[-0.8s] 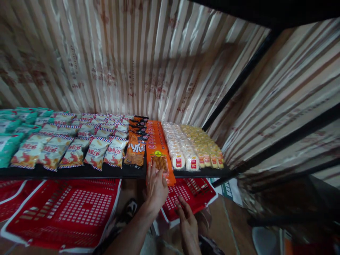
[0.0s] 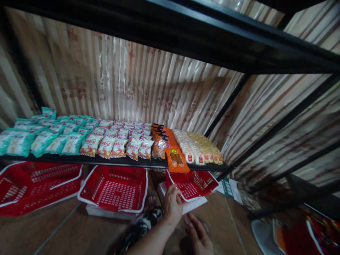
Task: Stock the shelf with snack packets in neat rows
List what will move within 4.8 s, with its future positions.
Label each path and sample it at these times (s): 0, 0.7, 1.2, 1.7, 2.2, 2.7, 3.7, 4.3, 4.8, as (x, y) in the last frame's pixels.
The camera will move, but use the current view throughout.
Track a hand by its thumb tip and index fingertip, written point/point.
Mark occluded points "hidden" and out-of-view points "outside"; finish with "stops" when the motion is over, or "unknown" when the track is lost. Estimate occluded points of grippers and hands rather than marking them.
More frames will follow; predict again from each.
left hand: (175, 198)/(183, 194) (156, 231)/(165, 230) (109, 201)/(118, 199) (103, 174)/(111, 173) (121, 159)/(129, 158) (127, 157)/(134, 151) (127, 157)/(135, 149) (128, 158)/(135, 148) (120, 160)/(124, 150)

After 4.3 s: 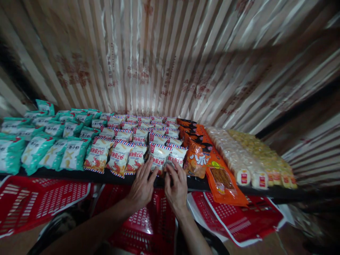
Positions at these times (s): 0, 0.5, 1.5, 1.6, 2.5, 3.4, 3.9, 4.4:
left hand: (149, 181)/(159, 168) (137, 184)/(144, 169) (133, 184)/(141, 171) (134, 183)/(141, 171) (127, 157)/(129, 146) (129, 151)/(128, 146) (125, 158)/(124, 147) (120, 169)/(119, 154)
right hand: (170, 173)/(168, 163) (147, 185)/(141, 171) (142, 184)/(138, 171) (142, 183)/(138, 170) (141, 180)/(136, 168) (142, 180)/(136, 171) (158, 174)/(157, 167) (159, 173)/(159, 163)

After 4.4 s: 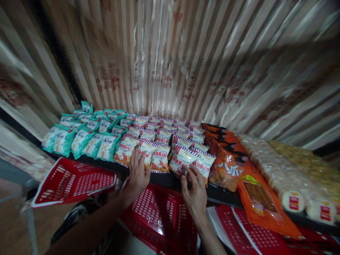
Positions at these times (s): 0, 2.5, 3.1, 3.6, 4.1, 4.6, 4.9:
right hand: (184, 176)/(184, 166) (81, 170)/(85, 163) (83, 171)/(85, 163) (83, 168)/(87, 161) (76, 147)/(78, 139) (76, 151)/(73, 141) (77, 151)/(72, 140)

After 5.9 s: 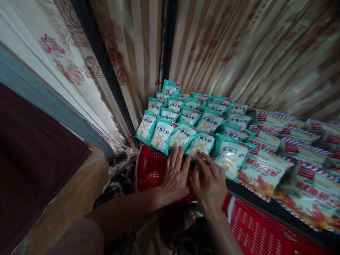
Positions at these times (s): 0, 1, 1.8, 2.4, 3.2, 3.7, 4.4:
left hand: (190, 177)/(191, 155) (187, 179)/(191, 160) (173, 166)/(174, 149) (173, 163)/(174, 149) (161, 148)/(156, 135) (166, 154)/(164, 139) (186, 168)/(185, 153)
right hand: (197, 167)/(195, 156) (195, 168)/(192, 158) (183, 167)/(180, 155) (180, 163)/(177, 151) (179, 156)/(175, 147) (177, 156)/(172, 147) (187, 163)/(180, 152)

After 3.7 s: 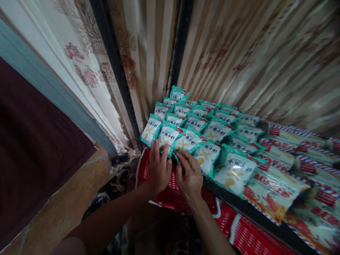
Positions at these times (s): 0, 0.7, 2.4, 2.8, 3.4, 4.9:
white and red snack packet with striped edges: (274, 192) (274, 192) (274, 192) (274, 192) (274, 191) (257, 180)
left hand: (168, 160)/(167, 144) (188, 176)/(188, 161) (229, 202)/(229, 182) unknown
right hand: (180, 163)/(175, 153) (190, 171)/(183, 159) (254, 200)/(243, 182) (259, 205)/(247, 186) (292, 237)/(277, 214) (307, 254)/(291, 225)

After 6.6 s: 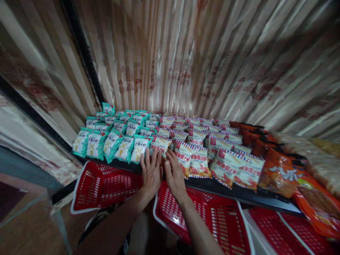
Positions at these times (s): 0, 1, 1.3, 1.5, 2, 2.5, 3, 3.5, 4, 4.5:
left hand: (161, 165)/(161, 152) (160, 172)/(159, 156) (161, 172)/(159, 155) (160, 172)/(158, 155) (167, 176)/(166, 161) (175, 177)/(176, 162) (181, 174)/(180, 157) (177, 168)/(176, 154) (176, 169)/(181, 157) (178, 169)/(181, 157)
right hand: (166, 163)/(165, 153) (192, 176)/(184, 166) (198, 186)/(192, 174) (199, 186)/(194, 175) (196, 189)/(190, 177) (197, 179)/(190, 171) (192, 180)/(188, 170) (187, 176)/(184, 166) (205, 178)/(205, 168) (204, 171)/(206, 160)

